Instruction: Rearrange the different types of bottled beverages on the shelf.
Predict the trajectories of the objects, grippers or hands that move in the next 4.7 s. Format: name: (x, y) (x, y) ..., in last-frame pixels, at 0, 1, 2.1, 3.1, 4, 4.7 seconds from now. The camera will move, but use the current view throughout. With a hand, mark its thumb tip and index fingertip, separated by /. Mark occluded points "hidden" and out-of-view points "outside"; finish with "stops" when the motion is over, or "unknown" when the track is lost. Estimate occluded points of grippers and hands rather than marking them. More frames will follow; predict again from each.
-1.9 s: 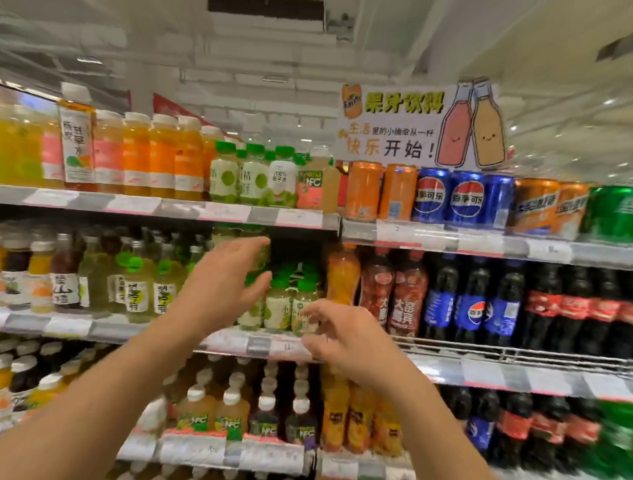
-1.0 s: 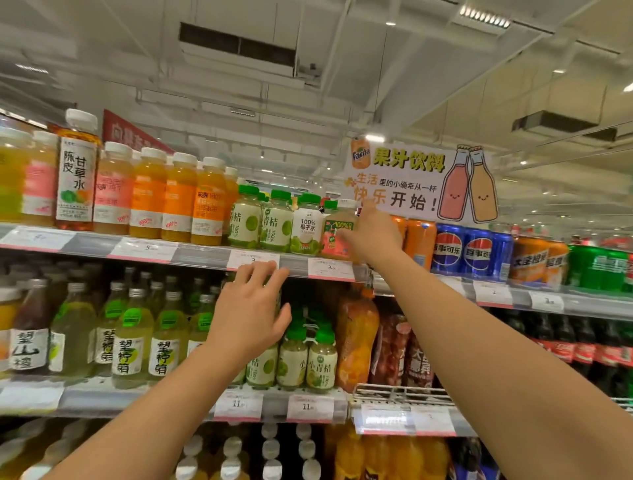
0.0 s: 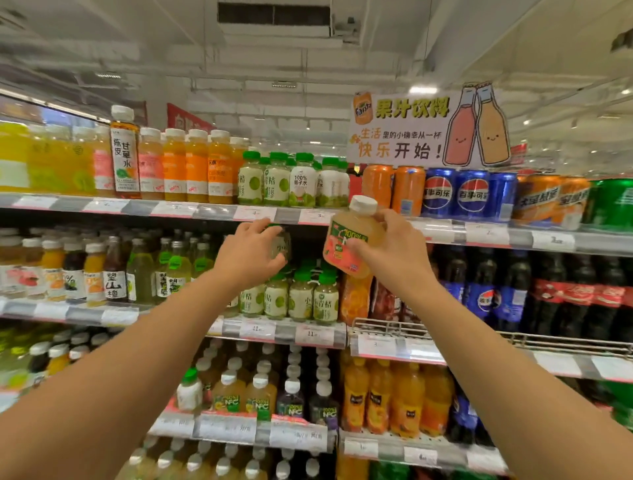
NFC juice bottle with pink label: (352, 238) (288, 332) (218, 372) (189, 381) (189, 391) (168, 372)
green-capped coconut water bottle: (190, 392) (190, 392) (194, 391) (97, 396) (115, 402) (141, 391)
left hand: (283, 254)/(279, 224) (162, 383)/(166, 381) (188, 387)/(199, 368) (94, 388)/(99, 367) (110, 394)/(118, 372) (150, 371)/(150, 350)
right hand: (350, 239)/(370, 216) (283, 336)/(301, 302) (212, 378)/(223, 354) (185, 386)/(199, 363) (193, 383)/(202, 372) (156, 393)/(168, 376)

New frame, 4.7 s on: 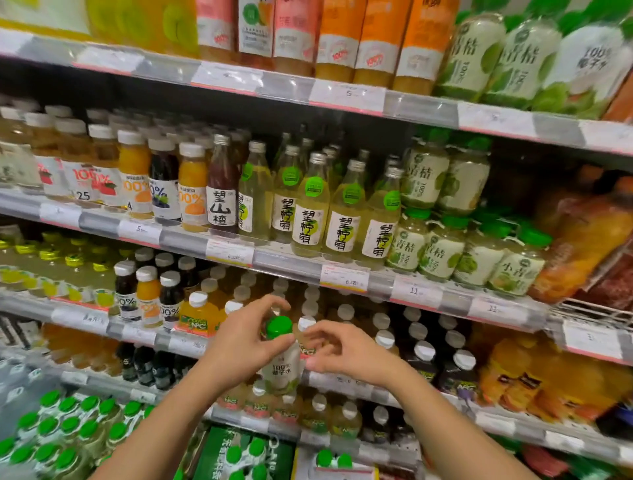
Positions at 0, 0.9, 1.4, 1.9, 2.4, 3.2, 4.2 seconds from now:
green-capped coconut water bottle: (281, 356) (525, 316) outside outside outside outside outside
left hand: (295, 337)/(291, 309) (505, 263)/(510, 236) (530, 197)/(548, 135) (536, 196)/(549, 138) (539, 198)/(550, 139) (549, 191)/(560, 133) (446, 253)/(427, 218)
right hand: (303, 364)/(302, 336) (517, 316)/(522, 269) outside outside outside (624, 90)/outside (560, 209)/(584, 173)

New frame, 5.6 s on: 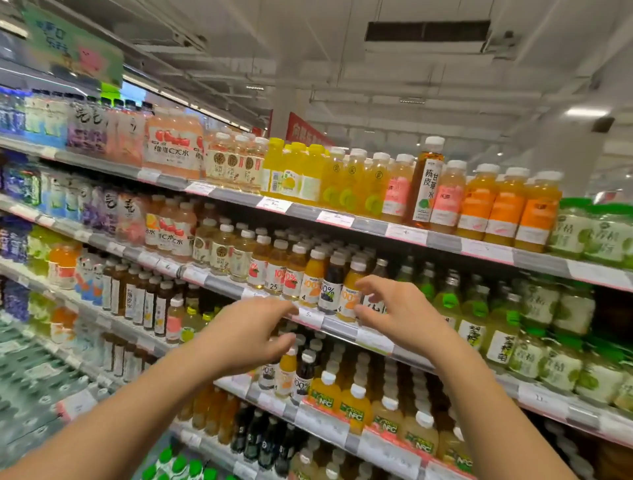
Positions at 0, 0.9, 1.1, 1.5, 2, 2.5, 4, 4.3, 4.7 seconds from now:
dark 100% berry juice bottle: (332, 284) (332, 284) (332, 284) (330, 286) (328, 286) (315, 321) (310, 360) (294, 362) (286, 363)
100% orange juice bottle: (286, 372) (286, 372) (286, 372) (286, 372) (286, 372) (286, 372) (278, 369) (251, 346) (233, 337)
left hand: (300, 332)/(304, 304) (288, 244)/(296, 217) (287, 256)/(295, 232) (294, 250)/(296, 236) (291, 252)/(296, 232) (274, 351)/(283, 333) (276, 355)/(285, 341) (250, 330)/(259, 314) (232, 318)/(240, 302)
right hand: (351, 306)/(351, 282) (306, 314)/(317, 306) (314, 288)/(326, 279) (325, 267)/(335, 267) (324, 275)/(334, 262) (312, 313)/(324, 298) (313, 349)/(318, 338) (298, 349)/(303, 338) (286, 348)/(294, 338)

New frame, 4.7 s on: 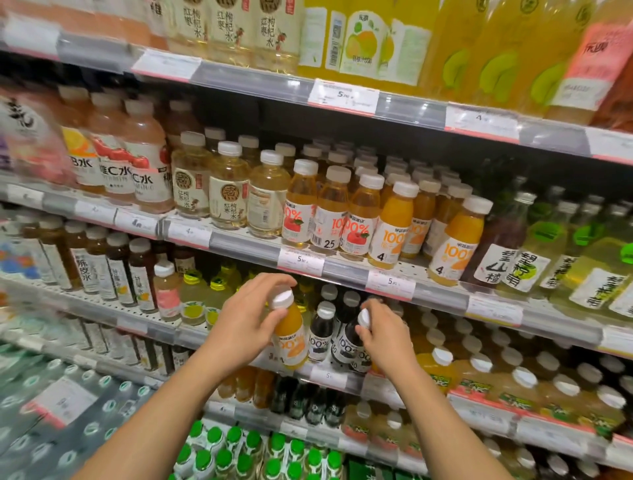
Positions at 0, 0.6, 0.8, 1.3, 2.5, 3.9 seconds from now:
dark 100% berry juice bottle: (351, 338) (355, 347) (355, 349) hidden (373, 342) (373, 342)
100% orange juice bottle: (288, 331) (286, 329) (293, 325) (336, 330) (428, 223) (424, 237)
left hand: (285, 309)/(294, 282) (283, 308)/(293, 280) (290, 303)/(302, 275) (361, 308)/(357, 271) (407, 197)/(417, 172) (441, 207)/(450, 186)
right hand: (357, 325)/(362, 309) (344, 322)/(351, 311) (346, 324)/(348, 314) (350, 333)/(362, 300) (423, 204)/(444, 185) (469, 210)/(471, 186)

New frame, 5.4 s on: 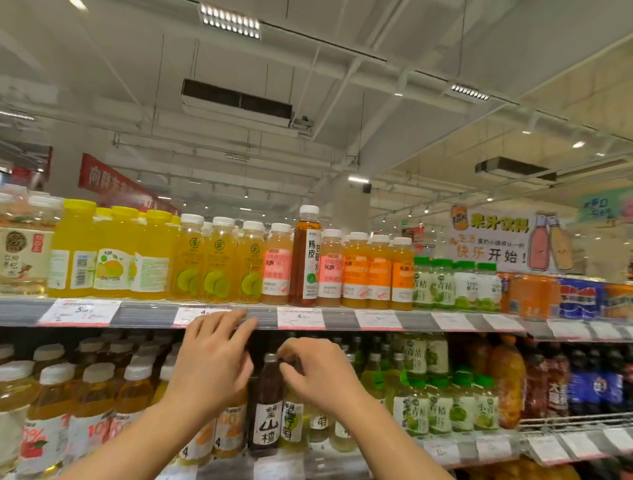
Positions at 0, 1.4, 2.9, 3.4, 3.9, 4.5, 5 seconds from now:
tall amber tea bottle with white label: (307, 256) (307, 255) (278, 302) (248, 422) outside hidden hidden
left hand: (245, 361)/(249, 326) (251, 362)/(250, 328) (240, 372)/(244, 330) (166, 443)/(187, 410) outside unknown
right hand: (279, 360)/(275, 350) (298, 230)/(309, 214) (266, 294)/(281, 264) (231, 416)/(259, 364) outside unknown

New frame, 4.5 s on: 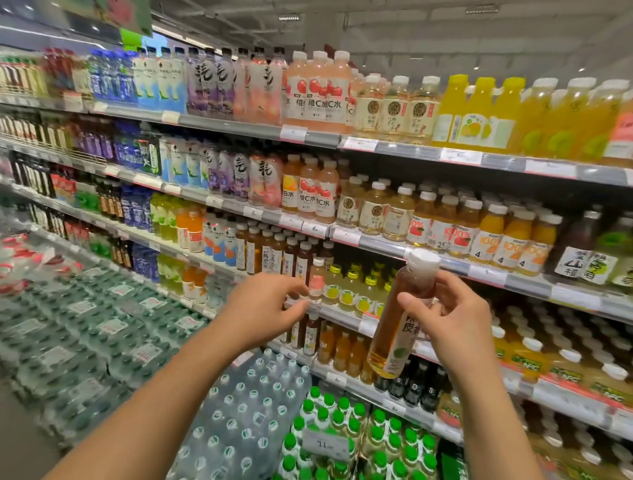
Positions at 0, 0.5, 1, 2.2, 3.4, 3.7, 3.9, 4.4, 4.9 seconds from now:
tall amber tea bottle with white label: (404, 314) (321, 317) (328, 288) (326, 272) (315, 264) (314, 267) (315, 268) (312, 264) hidden
small peach drink bottle with pink label: (316, 279) (316, 279) (316, 279) (313, 281) (278, 246) (278, 245) (279, 245) (278, 246) (292, 249)
left hand: (311, 296)/(314, 290) (244, 297)/(252, 292) (276, 296)/(284, 274) (311, 274)/(316, 265) (283, 232)/(286, 227) (284, 231)/(285, 224) (284, 231)/(286, 224) (285, 231)/(286, 224) (295, 224)/(297, 223)
right hand: (400, 299)/(415, 274) (317, 302)/(338, 281) (321, 282)/(340, 271) (325, 275)/(338, 260) (311, 259)/(329, 254) (310, 261)/(333, 254) (310, 261)/(335, 253) (310, 265)/(327, 258) (280, 245)/(302, 236)

